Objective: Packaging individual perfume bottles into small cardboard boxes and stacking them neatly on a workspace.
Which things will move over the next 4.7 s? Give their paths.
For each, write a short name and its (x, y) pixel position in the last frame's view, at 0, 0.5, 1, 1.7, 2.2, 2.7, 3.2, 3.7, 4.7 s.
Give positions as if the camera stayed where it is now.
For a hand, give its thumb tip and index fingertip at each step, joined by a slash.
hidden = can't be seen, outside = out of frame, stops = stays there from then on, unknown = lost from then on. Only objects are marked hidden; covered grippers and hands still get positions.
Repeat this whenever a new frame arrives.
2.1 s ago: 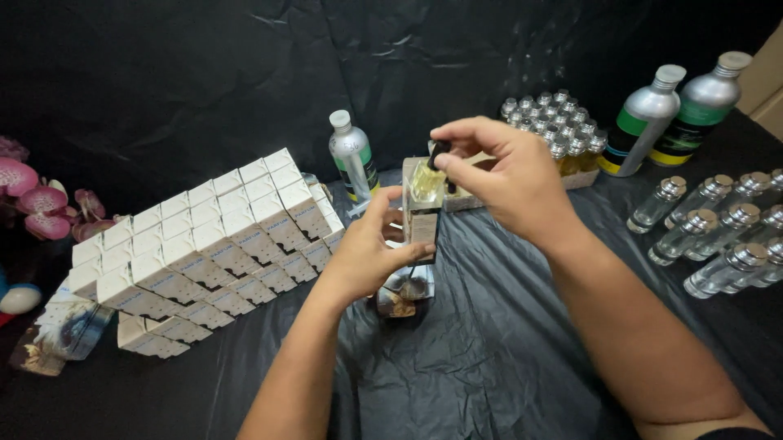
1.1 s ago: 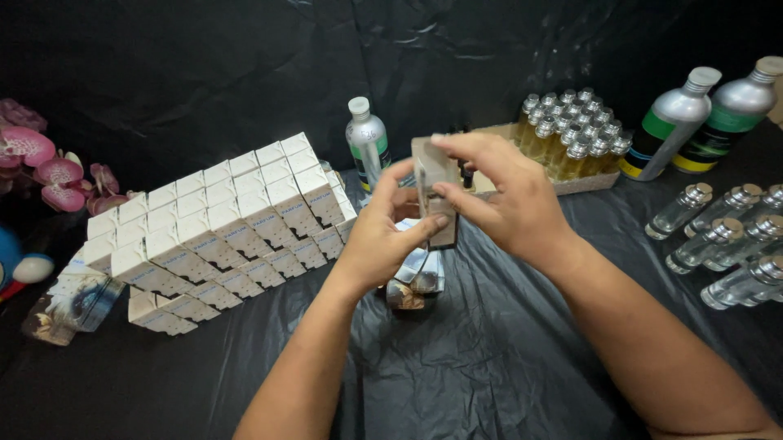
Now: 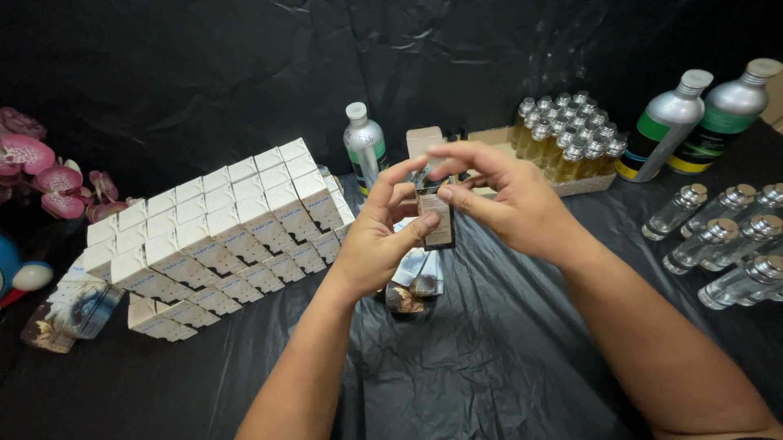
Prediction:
small patterned perfume box: (434, 210) (455, 224) (457, 227) (441, 220) (436, 218) (419, 194) (417, 193) (426, 197) (349, 202)
left hand: (438, 217)/(424, 158) (457, 232)/(453, 191) (459, 234)/(457, 194) (441, 221)/(424, 182) (434, 220)/(416, 165) (422, 199)/(406, 154) (394, 191)/(390, 153) (412, 202)/(395, 170) (339, 209)/(327, 170)
right hand: (442, 190)/(431, 146) (482, 133)/(452, 150) (459, 164)/(452, 150) (453, 176)/(434, 164) (444, 195)/(433, 180) (427, 224)/(420, 149) (439, 185)/(413, 169) (435, 184)/(409, 196) (438, 211)/(444, 227)

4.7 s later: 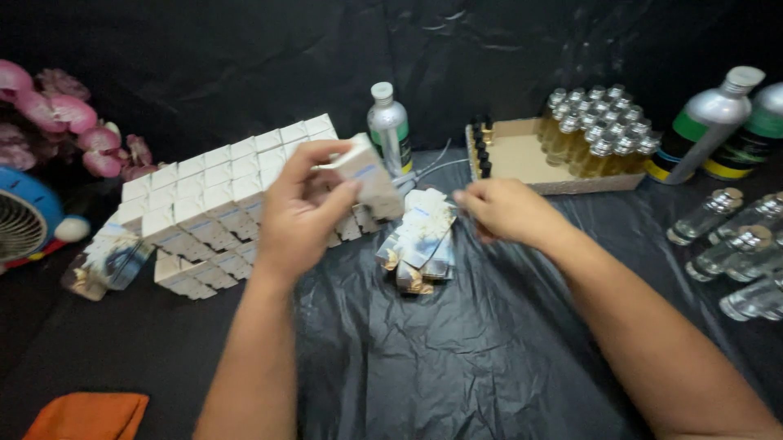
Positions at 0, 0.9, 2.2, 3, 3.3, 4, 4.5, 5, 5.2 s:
small patterned perfume box: (369, 178) (128, 254) (142, 245) (144, 248) (143, 248) (145, 246) (136, 242) stops
small patterned perfume box: (425, 232) (425, 232) (425, 232) (425, 232) (425, 232) (425, 232) (425, 232) (429, 224) (435, 216)
left hand: (359, 184)/(350, 145) (114, 267)/(69, 252) (164, 264)/(129, 250) (170, 269)/(133, 254) (169, 268)/(133, 254) (169, 268)/(133, 255) (171, 247)/(167, 245) (442, 242)/(412, 220) (447, 241)/(415, 220)
right hand: (457, 198)/(462, 215) (479, 236)/(490, 242) stops

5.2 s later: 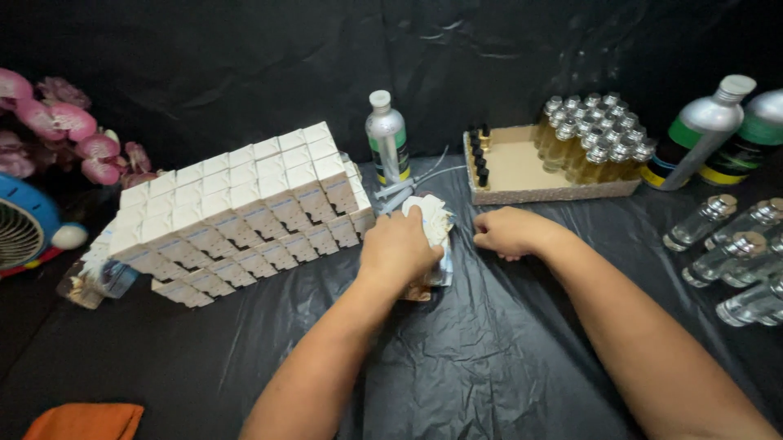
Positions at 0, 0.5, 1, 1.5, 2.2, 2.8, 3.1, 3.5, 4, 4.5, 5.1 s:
small patterned perfume box: (432, 222) (441, 187) (444, 196) (440, 187) (465, 169) (463, 175) (460, 174) (454, 168) (426, 186) (445, 184) (443, 204)
left hand: (444, 247)/(413, 226) (456, 221)/(430, 174) (438, 230)/(439, 182) (430, 215)/(435, 191) (459, 212)/(455, 200) (461, 230)/(437, 158) (451, 223)/(445, 158) (400, 179)/(396, 134) (405, 173)/(400, 145) (436, 185)/(426, 145) (436, 191)/(425, 152)
right hand: (474, 240)/(485, 247) (450, 190)/(453, 155) (447, 189)/(455, 153) (442, 202)/(457, 187) (462, 174)/(478, 125) (486, 144)/(489, 126) (489, 150)/(498, 114) (511, 144)/(536, 118) (420, 236)/(426, 144) (425, 226)/(450, 136) (446, 214)/(441, 178)

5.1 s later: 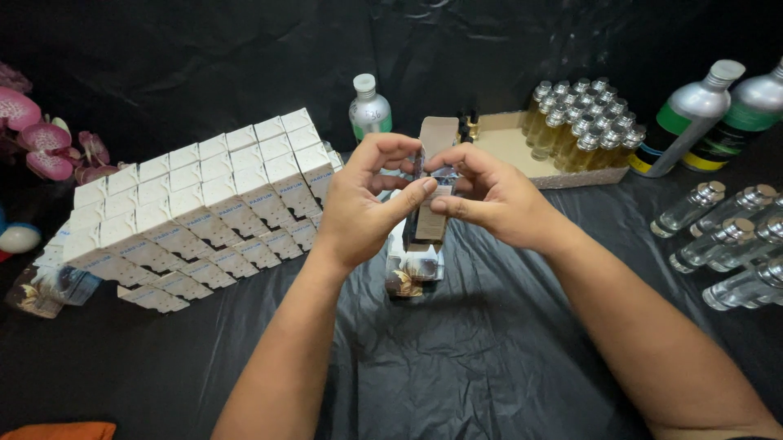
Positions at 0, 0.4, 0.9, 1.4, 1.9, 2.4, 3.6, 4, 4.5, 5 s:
small patterned perfume box: (434, 196) (440, 198) (439, 202) (442, 205) (456, 223) (463, 217) (457, 208) (436, 181) (433, 162) (434, 152)
left hand: (431, 184)/(418, 141) (439, 194)/(423, 142) (440, 190)/(429, 152) (442, 191)/(439, 173) (458, 204)/(455, 180) (465, 220)/(458, 170) (450, 219)/(433, 161) (440, 196)/(412, 127) (426, 195)/(393, 144) (439, 197)/(424, 153)
right hand: (439, 207)/(433, 169) (439, 211)/(434, 140) (437, 212)/(432, 141) (440, 214)/(454, 133) (457, 159)/(453, 150) (467, 149)/(467, 136) (468, 164)/(458, 151) (456, 215)/(453, 108) (483, 187)/(475, 109) (505, 129)/(499, 97)

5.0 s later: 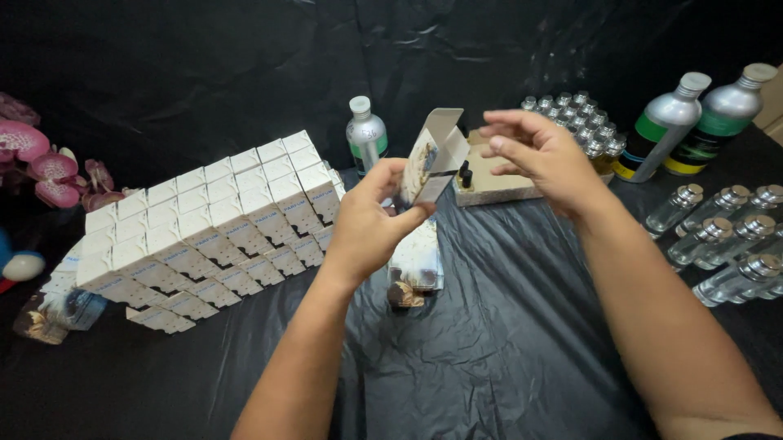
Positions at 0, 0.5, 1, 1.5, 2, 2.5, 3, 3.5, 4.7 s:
small patterned perfume box: (428, 167) (420, 169) (413, 165) (424, 185) (443, 212) (450, 207) (447, 204) (465, 217) (459, 214)
black-capped glass perfume bottle: hidden (474, 130) (470, 129) (478, 139) (461, 179) (454, 190) hidden hidden hidden
left hand: (435, 209)/(419, 168) (424, 213)/(413, 182) (425, 209)/(411, 166) (428, 215)/(424, 191) (443, 235)/(442, 207) (460, 229)/(445, 184) (452, 217)/(430, 150) (470, 232)/(467, 183) (461, 223)/(443, 177)
right hand: (493, 144)/(486, 114) (483, 138)/(472, 114) (477, 117)/(475, 107) (501, 124)/(501, 90) (477, 163)/(465, 139) (457, 181)/(446, 157) (456, 186)/(447, 153) (502, 129)/(471, 124) (476, 161)/(455, 149)

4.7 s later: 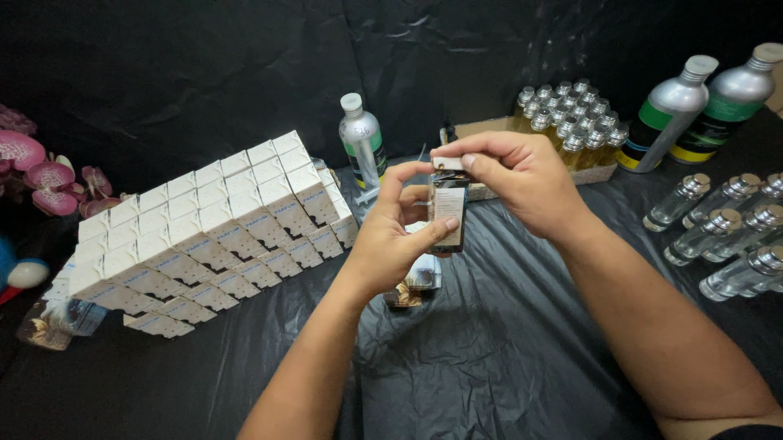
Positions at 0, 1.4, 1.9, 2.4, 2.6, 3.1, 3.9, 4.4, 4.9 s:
small patterned perfume box: (448, 211) (419, 170) (435, 194) (383, 180) (347, 172) (208, 96) (225, 133) stops
left hand: (450, 221)/(431, 173) (432, 196)/(388, 164) (425, 201)/(421, 165) (368, 190)/(362, 154) (330, 180)/(317, 137) (195, 103)/(171, 66) (212, 138)/(202, 105) stops
right hand: (462, 157)/(440, 144) (422, 179)/(428, 122) (438, 206)/(429, 141) (448, 225)/(437, 204) (461, 249)/(472, 254) (457, 242)/(472, 250) stops

